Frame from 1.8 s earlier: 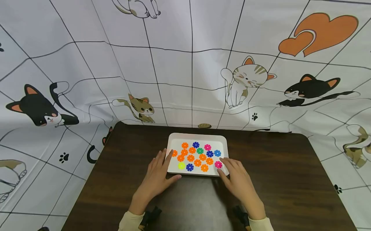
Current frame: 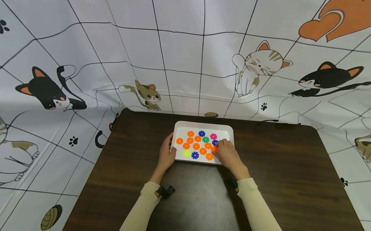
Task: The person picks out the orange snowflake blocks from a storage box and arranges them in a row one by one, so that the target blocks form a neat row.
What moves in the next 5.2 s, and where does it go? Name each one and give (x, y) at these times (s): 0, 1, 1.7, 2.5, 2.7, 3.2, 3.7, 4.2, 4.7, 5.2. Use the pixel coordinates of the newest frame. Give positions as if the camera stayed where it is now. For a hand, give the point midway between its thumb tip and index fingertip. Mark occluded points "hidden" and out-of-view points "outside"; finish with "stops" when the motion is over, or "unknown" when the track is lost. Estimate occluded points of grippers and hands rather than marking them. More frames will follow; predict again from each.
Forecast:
orange snowflake block: (214, 150) (220, 144) (235, 138) (232, 139) stops
orange snowflake block: (208, 146) (208, 146) (208, 146) (208, 146) (208, 146) (208, 146) (208, 146) (208, 146) (208, 146) (200, 148)
right hand: (213, 150) (218, 145) (233, 138) (231, 139) (230, 139) (229, 136) (214, 139) (204, 144) (201, 148) (200, 148)

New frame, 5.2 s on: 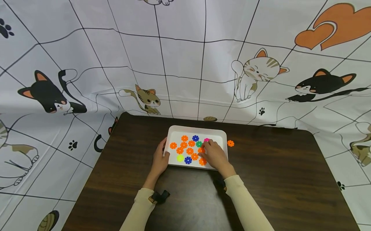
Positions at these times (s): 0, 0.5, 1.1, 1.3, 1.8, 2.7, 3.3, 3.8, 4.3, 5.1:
orange snowflake block: (201, 151) (202, 151) (208, 147) (212, 146) (221, 144) (238, 144) stops
right hand: (199, 151) (200, 151) (206, 148) (209, 148) (218, 145) (234, 143) (235, 144) (236, 143) (230, 140) (216, 147)

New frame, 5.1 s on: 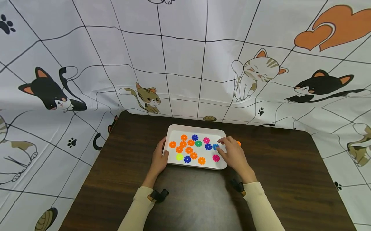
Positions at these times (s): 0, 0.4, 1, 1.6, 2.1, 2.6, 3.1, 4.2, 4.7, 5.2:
orange snowflake block: (202, 160) (202, 160) (202, 160) (202, 161) (204, 160) (205, 157) (206, 156) (214, 151) (222, 148) (226, 146)
right hand: (215, 146) (208, 153) (200, 161) (198, 162) (200, 161) (201, 157) (203, 156) (210, 151) (218, 149) (223, 146)

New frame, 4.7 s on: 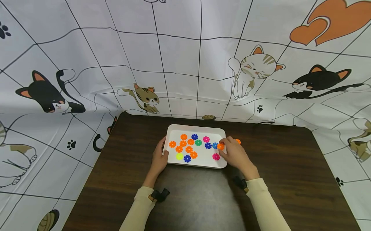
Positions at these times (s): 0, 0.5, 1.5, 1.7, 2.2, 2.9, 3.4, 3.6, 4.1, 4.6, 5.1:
orange snowflake block: (221, 146) (226, 144) (242, 143) stops
right hand: (217, 147) (223, 145) (238, 142) (240, 143) (241, 143) (241, 142) (234, 139) (228, 140) (208, 147) (195, 153) (191, 156)

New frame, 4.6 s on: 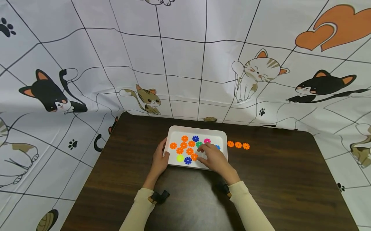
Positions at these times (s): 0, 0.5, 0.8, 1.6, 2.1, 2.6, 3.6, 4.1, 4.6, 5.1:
orange snowflake block: (194, 157) (195, 157) (195, 156) (196, 155) (199, 153) (206, 153) (223, 149) (233, 148) (241, 148) (249, 148)
right hand: (196, 155) (192, 158) (192, 157) (193, 156) (196, 154) (202, 153) (220, 149) (230, 147) (238, 148) (245, 147)

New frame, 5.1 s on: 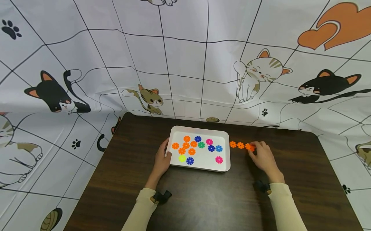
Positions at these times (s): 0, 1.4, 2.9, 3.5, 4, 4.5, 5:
right hand: (247, 147) (253, 146) (217, 146) (205, 148) (196, 150) (191, 152) (189, 152)

